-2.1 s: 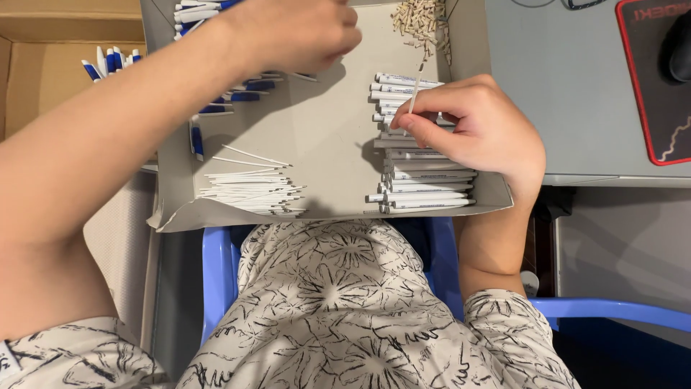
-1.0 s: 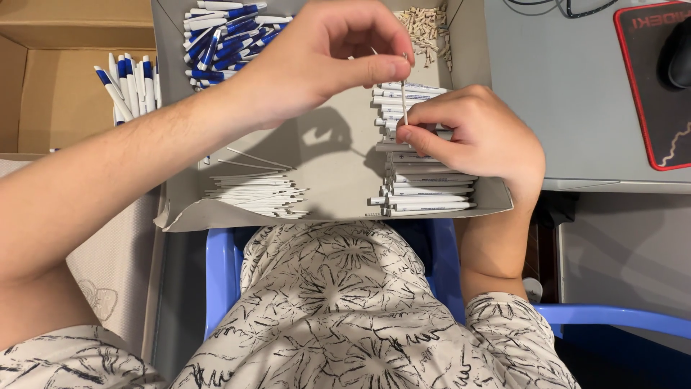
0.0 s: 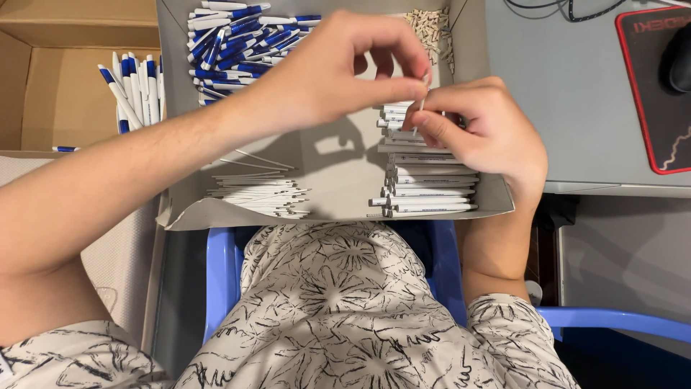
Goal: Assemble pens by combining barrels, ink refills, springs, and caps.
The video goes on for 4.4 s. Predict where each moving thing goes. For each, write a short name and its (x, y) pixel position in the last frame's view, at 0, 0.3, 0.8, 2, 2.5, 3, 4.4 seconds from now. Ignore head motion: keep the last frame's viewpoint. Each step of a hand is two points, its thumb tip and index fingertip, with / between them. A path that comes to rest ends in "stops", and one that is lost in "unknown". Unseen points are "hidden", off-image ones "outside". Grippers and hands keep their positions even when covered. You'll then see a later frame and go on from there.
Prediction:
thin white ink refill: (421, 104) (418, 103) (416, 106) (386, 115) (388, 126) (390, 133) hidden
white pen barrel: hidden hidden hidden (334, 85) (350, 113) (351, 127) hidden
left hand: (428, 93)/(424, 83) (387, 102)/(388, 90) (404, 141)/(388, 137) (357, 98)/(359, 88) (361, 124)/(365, 114) (363, 134)/(367, 124) (339, 125)/(353, 112)
right hand: (415, 113)/(411, 130) (412, 117)/(410, 133) (409, 120)/(410, 135) (399, 135)/(416, 146) (400, 134)/(413, 144) (404, 124)/(390, 103) (390, 36)/(385, 40)

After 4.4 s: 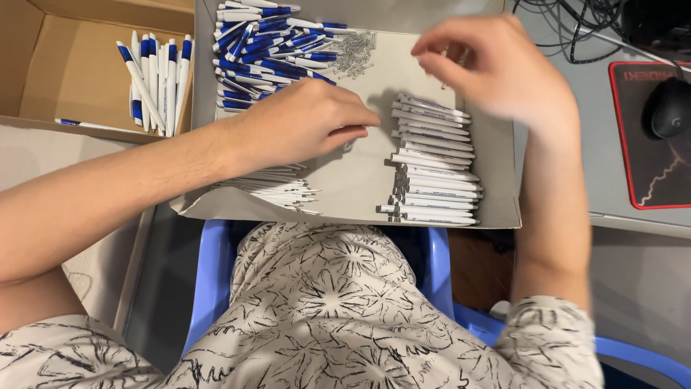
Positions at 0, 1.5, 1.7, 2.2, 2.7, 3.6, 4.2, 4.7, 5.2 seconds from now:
white pen barrel: hidden (355, 122) (357, 122) (357, 118) (357, 118) (346, 128) (348, 128) (359, 128) (369, 85)
small beige plastic pen insert: hidden hidden (385, 107) (363, 109) (358, 114) hidden hidden hidden hidden
blue and white pen cap: hidden hidden hidden hidden hidden (217, 145) hidden hidden (289, 82)
left hand: (366, 136)/(381, 125) (358, 137)/(356, 127) (360, 136)/(351, 127) (357, 130)/(343, 130) (357, 130)/(349, 129) (223, 123)/(224, 120) (224, 123)/(226, 133) (211, 123)/(222, 131) (287, 88)/(293, 82)
right hand: (424, 60)/(417, 62) (397, 72)/(394, 79) (376, 93)/(376, 96) (368, 111)/(367, 111) (361, 114)/(361, 115) (360, 121)/(356, 105) (362, 124)/(376, 112) (365, 113)/(363, 102) (374, 85)/(352, 80)

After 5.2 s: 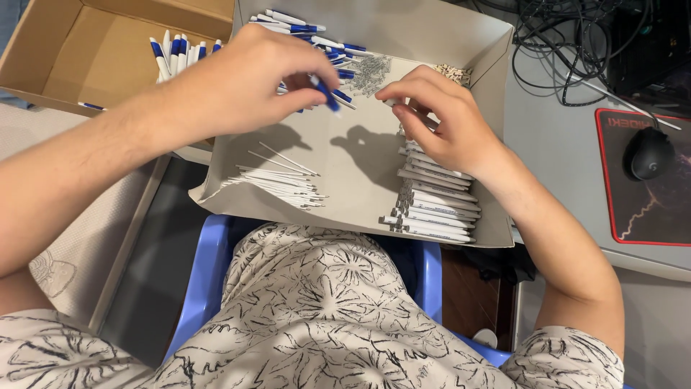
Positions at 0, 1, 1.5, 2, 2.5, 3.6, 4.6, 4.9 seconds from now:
white pen barrel: (395, 105) (392, 118) (390, 123) (381, 135) (400, 143) (402, 154) stops
blue and white pen cap: (326, 94) (360, 104) (364, 111) (367, 132) hidden (348, 152) stops
left hand: (320, 99)/(327, 94) (361, 108)/(363, 101) (366, 122)/(366, 114) (368, 149)/(374, 144) (352, 138)/(357, 145) (350, 162)/(361, 152) stops
right hand: (399, 106)/(381, 99) (393, 118)/(375, 111) (391, 123)/(377, 112) (387, 136)/(404, 135) (412, 154)/(402, 137) (443, 152)/(430, 163) (445, 153)/(433, 165) (441, 160)/(431, 150)

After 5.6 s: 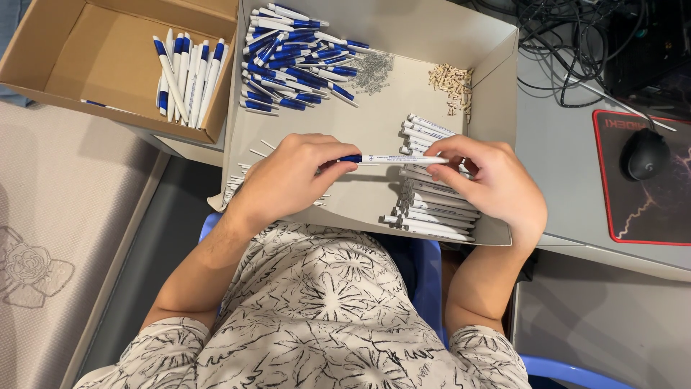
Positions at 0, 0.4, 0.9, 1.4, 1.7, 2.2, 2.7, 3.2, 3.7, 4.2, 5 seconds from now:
right hand: (439, 164)/(428, 157) (437, 158)/(426, 169) (434, 167)/(424, 159) (436, 160)/(430, 176) (436, 167)/(426, 165) (435, 162)/(428, 174) (433, 172)/(428, 165) (433, 164)/(425, 173) (433, 167)/(425, 175) (432, 172)/(422, 171) (439, 166)/(428, 175)

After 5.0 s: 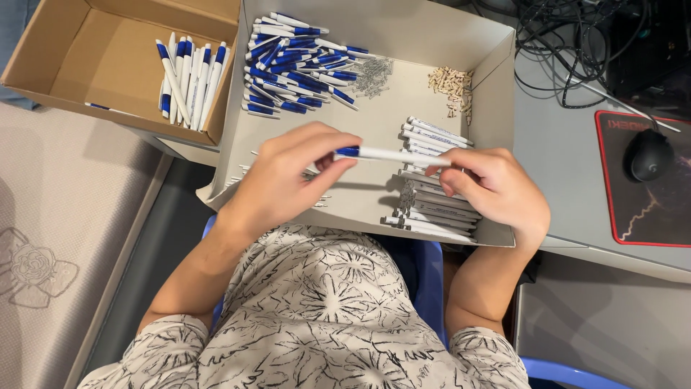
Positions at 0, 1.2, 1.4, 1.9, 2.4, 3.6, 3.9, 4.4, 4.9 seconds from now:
white pen barrel: (403, 157) (188, 83) (192, 94) hidden hidden hidden hidden hidden hidden
blue and white pen cap: (347, 151) (187, 35) (195, 43) hidden hidden hidden hidden hidden hidden
thin white ink refill: (271, 147) (271, 147) (271, 147) (271, 147) (304, 169) (456, 148) stops
left hand: (349, 163)/(361, 147) (186, 43)/(194, 33) (205, 54)/(197, 33) (252, 44)/(255, 61) (288, 166)/(291, 162) (451, 157)/(448, 156) (383, 99)/(382, 103) (362, 92)/(361, 97) (360, 90)/(359, 98)
right hand: (441, 167)/(430, 176) (441, 174)/(435, 178) (442, 174)/(436, 179) (440, 175)/(433, 177) (443, 171)/(432, 174) (438, 182)/(436, 180) (444, 174)/(448, 184) stops

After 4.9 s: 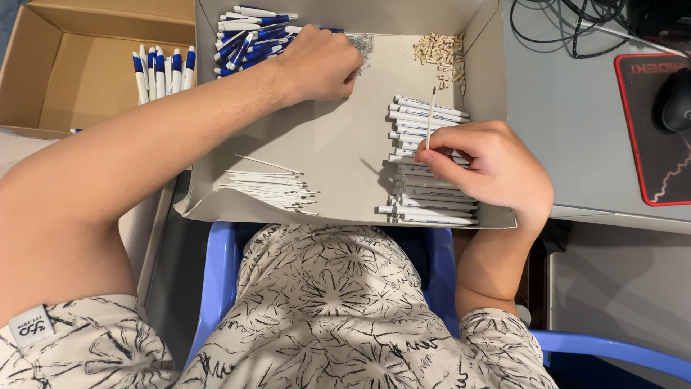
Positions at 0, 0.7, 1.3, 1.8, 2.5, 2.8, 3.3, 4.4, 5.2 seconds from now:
thin white ink refill: (430, 122) (431, 123) (431, 123) (432, 123) (420, 124) (405, 130) (399, 131) (406, 135) (427, 116)
small metal spring: hidden hidden hidden hidden (355, 156) (378, 104) (356, 107) (382, 119) (420, 94)
left hand: (338, 72)/(338, 80) (344, 66)/(348, 73) (328, 74)/(339, 82) (325, 76)/(338, 81) (340, 153)/(337, 149) (346, 126)/(344, 125) (330, 102)/(330, 103) (369, 107)/(364, 113) (381, 63)/(395, 41)
right hand: (423, 154)/(428, 162) (423, 155)/(428, 163) (424, 155)/(428, 163) (423, 155)/(428, 163) (430, 150)/(426, 164) (426, 150)/(438, 171) (425, 149)/(441, 171) (427, 145)/(437, 171) (436, 134)/(432, 158)

